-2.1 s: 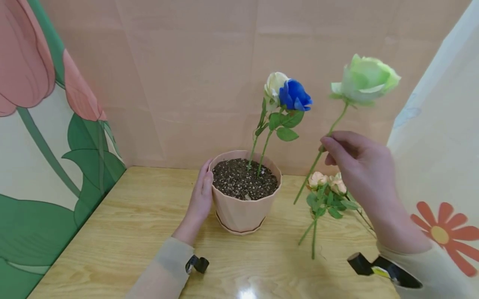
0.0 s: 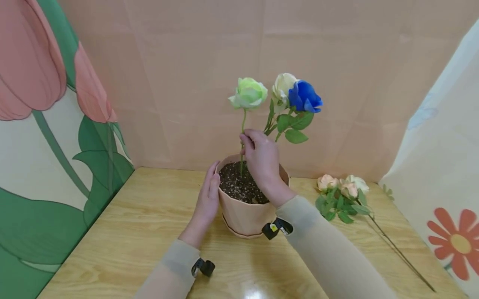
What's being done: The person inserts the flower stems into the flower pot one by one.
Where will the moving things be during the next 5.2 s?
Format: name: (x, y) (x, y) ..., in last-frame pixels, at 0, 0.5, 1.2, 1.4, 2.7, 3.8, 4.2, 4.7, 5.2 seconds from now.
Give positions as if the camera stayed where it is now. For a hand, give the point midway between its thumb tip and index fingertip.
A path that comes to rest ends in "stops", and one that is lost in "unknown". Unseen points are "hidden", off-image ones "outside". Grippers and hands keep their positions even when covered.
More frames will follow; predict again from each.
right hand: (250, 134) (248, 136) (250, 136) (249, 136) (251, 140) (296, 154) (299, 160) (322, 168) (371, 190)

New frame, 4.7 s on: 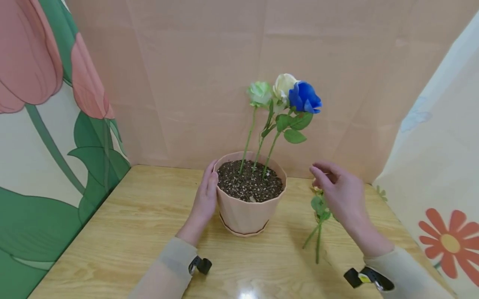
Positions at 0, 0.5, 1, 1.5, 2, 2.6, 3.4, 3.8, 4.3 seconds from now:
peach rose with dark stem: (366, 217) (366, 217) (366, 217) (366, 217) (369, 220) (374, 216) (398, 144) (380, 120) (293, 107)
right hand: (320, 167) (366, 190) (384, 212) (388, 225) (385, 232) (388, 225) (386, 174) (358, 154) (286, 140)

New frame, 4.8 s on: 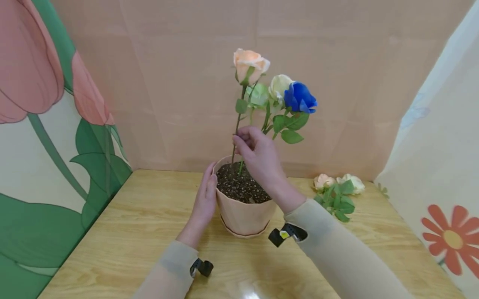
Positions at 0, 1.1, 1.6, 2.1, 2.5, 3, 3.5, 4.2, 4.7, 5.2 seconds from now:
peach rose with dark stem: (240, 112) (235, 126) (234, 128) stops
right hand: (243, 138) (240, 152) (241, 155) (240, 154) (239, 153) (244, 152) (264, 156) (305, 164) (328, 172) (342, 184)

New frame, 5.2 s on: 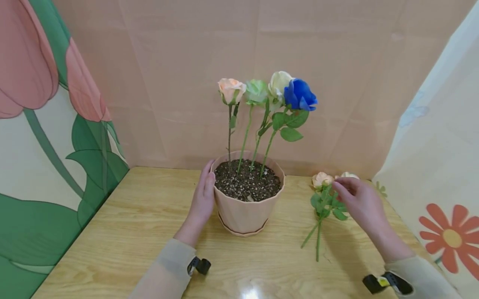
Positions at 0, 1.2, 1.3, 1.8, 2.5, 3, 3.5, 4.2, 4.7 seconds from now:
cream rose with leafy stem: (333, 203) (333, 203) (333, 203) (334, 200) (332, 202) (332, 200) (339, 180) (359, 155) (366, 132)
right hand: (341, 183) (332, 211) (332, 211) (333, 212) (337, 213) (340, 209) (342, 197) (349, 181) (349, 162)

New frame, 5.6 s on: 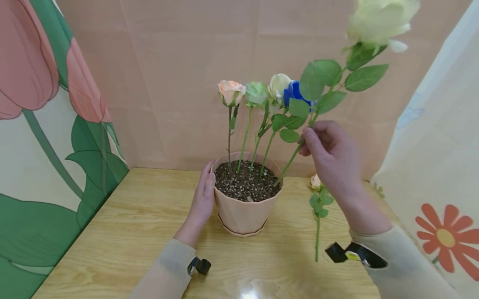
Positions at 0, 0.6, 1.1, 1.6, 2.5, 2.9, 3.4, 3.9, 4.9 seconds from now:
cream rose with leafy stem: (329, 93) (275, 105) (258, 115) (260, 120) (256, 121) (258, 121) stops
right hand: (313, 133) (270, 138) (259, 146) (261, 150) (258, 154) (257, 153) (259, 149) (260, 151) (288, 156)

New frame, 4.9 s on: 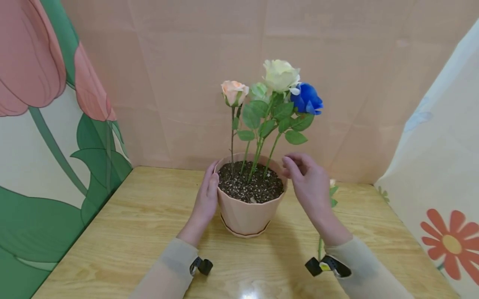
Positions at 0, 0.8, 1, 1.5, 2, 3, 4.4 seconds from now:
peach rose with green stem: (320, 245) (320, 245) (320, 245) (320, 245) (320, 245) (321, 215) (329, 204)
right hand: (293, 158) (314, 174) (319, 180) (331, 195) (333, 210) (331, 221) (335, 213)

